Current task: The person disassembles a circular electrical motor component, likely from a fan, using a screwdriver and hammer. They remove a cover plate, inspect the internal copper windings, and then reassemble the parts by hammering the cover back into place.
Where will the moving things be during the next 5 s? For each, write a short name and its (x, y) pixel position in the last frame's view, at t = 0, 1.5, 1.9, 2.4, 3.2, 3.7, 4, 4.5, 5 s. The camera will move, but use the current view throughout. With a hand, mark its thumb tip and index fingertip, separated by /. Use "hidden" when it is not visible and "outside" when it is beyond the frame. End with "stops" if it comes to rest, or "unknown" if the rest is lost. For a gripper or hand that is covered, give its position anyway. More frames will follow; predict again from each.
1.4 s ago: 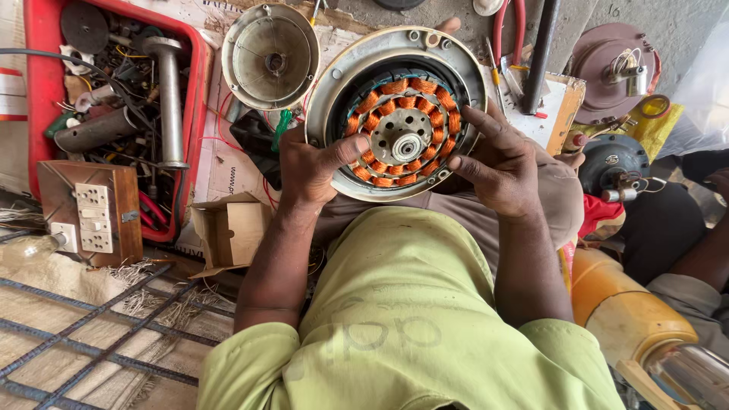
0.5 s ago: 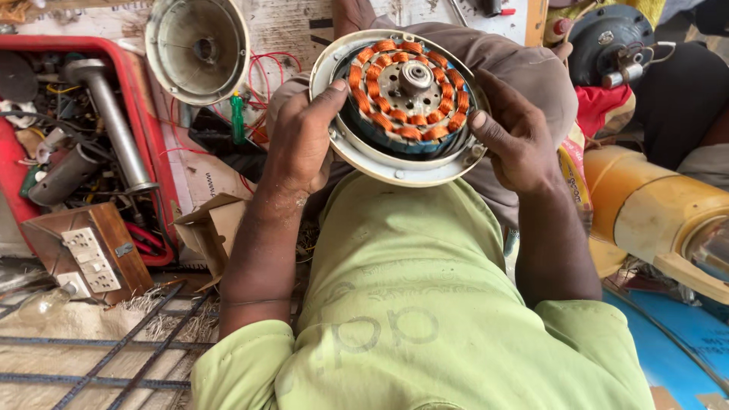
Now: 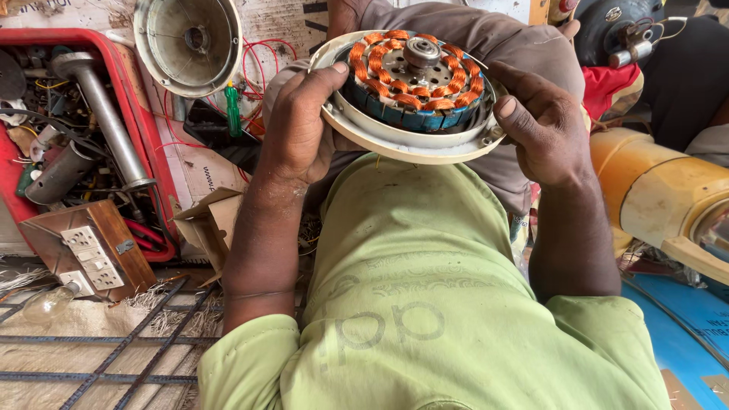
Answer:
cream fan motor with copper windings: (410, 96) (499, 109) (507, 104) (503, 106) (474, 113) (477, 113) (477, 111) (475, 111) (451, 112)
left hand: (333, 73)/(360, 75) (495, 97)/(491, 75) (498, 97)/(495, 72) (509, 91)/(495, 72) (499, 70)/(475, 67) (493, 71)/(465, 66) (492, 80)/(464, 75) (483, 81)/(456, 82) (454, 75)/(426, 76)
right hand: (504, 105)/(486, 67) (520, 147)/(574, 62) (552, 157)/(574, 80) (543, 146)/(562, 94) (484, 176)/(505, 82) (554, 133)/(522, 151) (544, 136)/(519, 150) (518, 138)/(505, 147) (507, 136)/(492, 146)

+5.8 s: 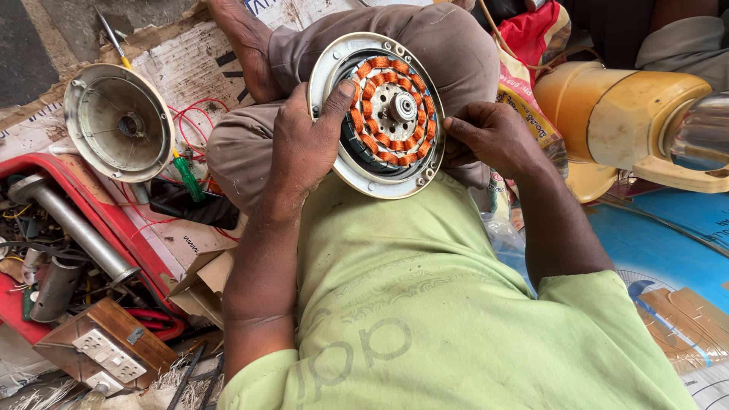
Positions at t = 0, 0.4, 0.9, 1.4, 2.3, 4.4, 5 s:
cream fan motor with copper windings: (378, 115) (377, 116) (357, 106) (321, 172) (278, 157) (318, 149) (352, 163)
left hand: (349, 85)/(339, 99) (345, 85)/(338, 95) (299, 203)/(264, 138) (250, 218)/(161, 128) (264, 169)/(218, 145) (312, 151)/(263, 130) (340, 155)/(298, 133)
right hand: (449, 121)/(448, 137) (449, 129)/(445, 141) (481, 22)/(388, 53) (413, 70)/outside (298, 86)/(297, 98) (341, 133)/(327, 119) (367, 150)/(354, 128)

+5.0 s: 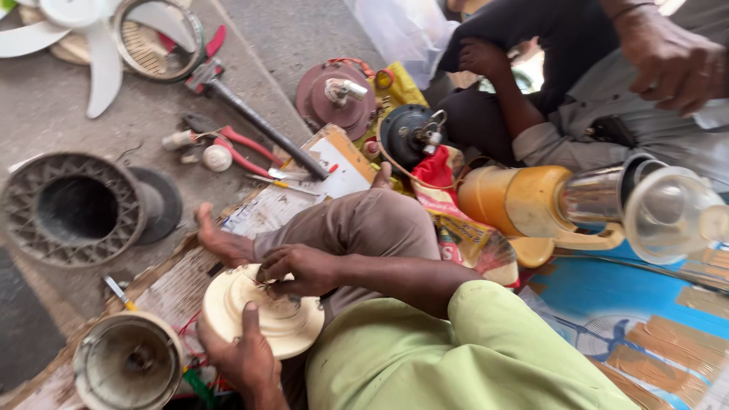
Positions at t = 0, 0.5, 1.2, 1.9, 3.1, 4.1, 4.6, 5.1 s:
cream fan motor with copper windings: (264, 311) (226, 302) (225, 294) (197, 283) (168, 280) (179, 282) (191, 283) (194, 282)
red-headed hammer with dark handle: (256, 120) (256, 120) (256, 120) (256, 120) (243, 109) (277, 161) (259, 230) (250, 231)
left hand: (252, 308)/(212, 302) (218, 295)/(178, 285) (189, 265)/(137, 234) (198, 267)/(148, 247) (165, 296)/(128, 296) (173, 272)/(164, 280) (194, 274)/(182, 273) (193, 268)/(179, 274)
right hand: (275, 296)/(260, 283) (269, 261)/(258, 262) (238, 257)/(240, 248) (236, 249)/(239, 255) (261, 136)/(260, 120) (271, 176)/(259, 168) (251, 248)/(221, 218) (239, 250)/(208, 220)

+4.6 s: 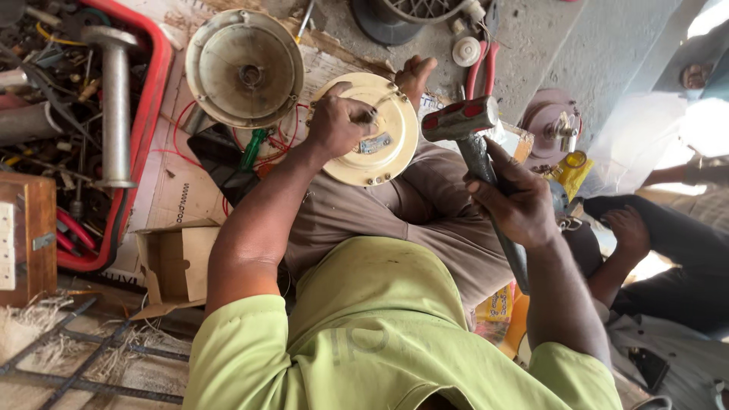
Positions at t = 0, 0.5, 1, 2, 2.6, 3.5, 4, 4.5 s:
cream fan motor with copper windings: (364, 129) (367, 131) (361, 124) (364, 118) (379, 91) (369, 85) (362, 119) (364, 119)
red-headed hammer with dark handle: (484, 177) (484, 169) (475, 154) (456, 144) (530, 149) (475, 159) (490, 183) (483, 201)
left hand: (376, 127)/(370, 115) (381, 122)/(368, 113) (376, 124)/(378, 105) (390, 122)/(378, 71) (408, 95)/outside (393, 96)/(373, 8) (383, 127)/(378, 82) (381, 117)/(377, 101)
right hand: (474, 183)/(485, 138) (469, 174)/(481, 128) (462, 161)/(476, 109) (451, 167)/(461, 120) (505, 155)/(498, 150) (472, 157)/(480, 131) (480, 176)/(498, 133) (470, 180)/(486, 147)

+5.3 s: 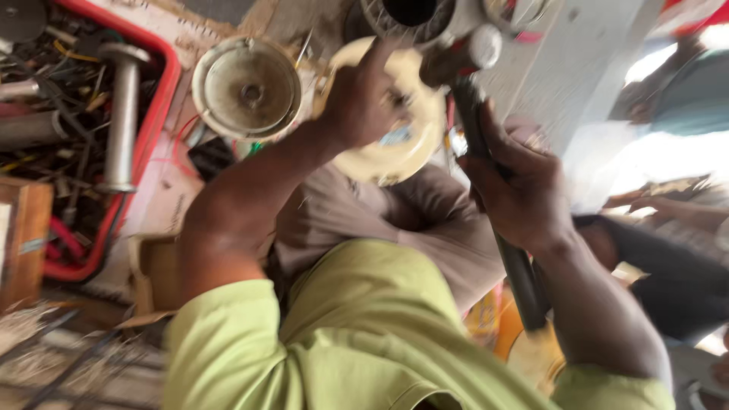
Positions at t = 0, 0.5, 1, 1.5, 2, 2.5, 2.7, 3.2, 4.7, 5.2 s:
cream fan motor with copper windings: (382, 110) (373, 129) (366, 136) (364, 140) (359, 143) (359, 119) (365, 124) (352, 137) (382, 135) (364, 160)
red-headed hammer with dark handle: (487, 159) (490, 161) (500, 153) (505, 169) (523, 127) (504, 128) (502, 128) (500, 116) (484, 125) (484, 125)
left hand: (413, 117)/(406, 46) (397, 120)/(382, 51) (386, 133)/(378, 85) (386, 139)/(384, 120) (385, 132)/(360, 98) (332, 82)/(361, 83) (333, 93)/(363, 90) (332, 105)/(360, 100) (319, 116)/(334, 112) (329, 132)/(326, 139)
right hand: (483, 171)/(482, 144) (465, 160)/(469, 150) (483, 164)/(492, 134) (503, 132)/(491, 131) (533, 101)/(516, 95) (497, 142)/(503, 123) (492, 151)/(502, 138) (488, 169)/(497, 159) (420, 135)/(420, 120) (422, 13)/(420, 15)

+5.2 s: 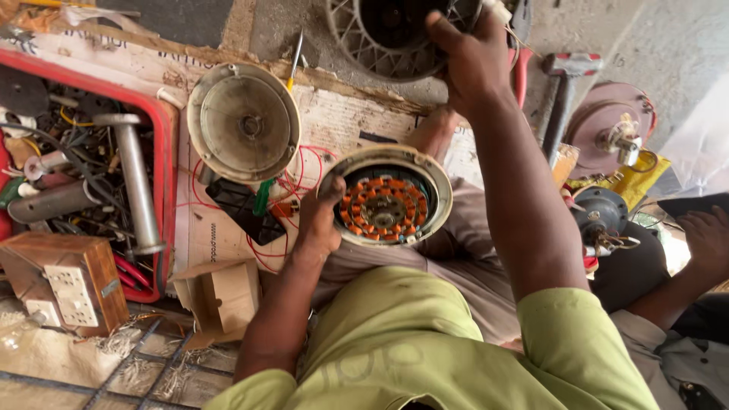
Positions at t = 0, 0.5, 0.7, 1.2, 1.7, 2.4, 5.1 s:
cream fan motor with copper windings: (385, 197) (349, 131) (377, 83) (391, 59) (405, 46) (414, 56) hidden
red-headed hammer with dark handle: (559, 112) (559, 112) (559, 112) (559, 112) (559, 112) (559, 112) (611, 141)
black plastic spool: (399, 31) hidden hidden hidden hidden outside hidden
thin screwdriver with yellow sleeve: (500, 136) (500, 136) (500, 136) (504, 123) (575, 75) (513, 30) hidden
left hand: (337, 180)/(344, 168) (298, 119)/(295, 114) (333, 37)/(339, 47) (383, 7)/(361, 26) outside/(374, 27) (434, 25)/(391, 28) unknown

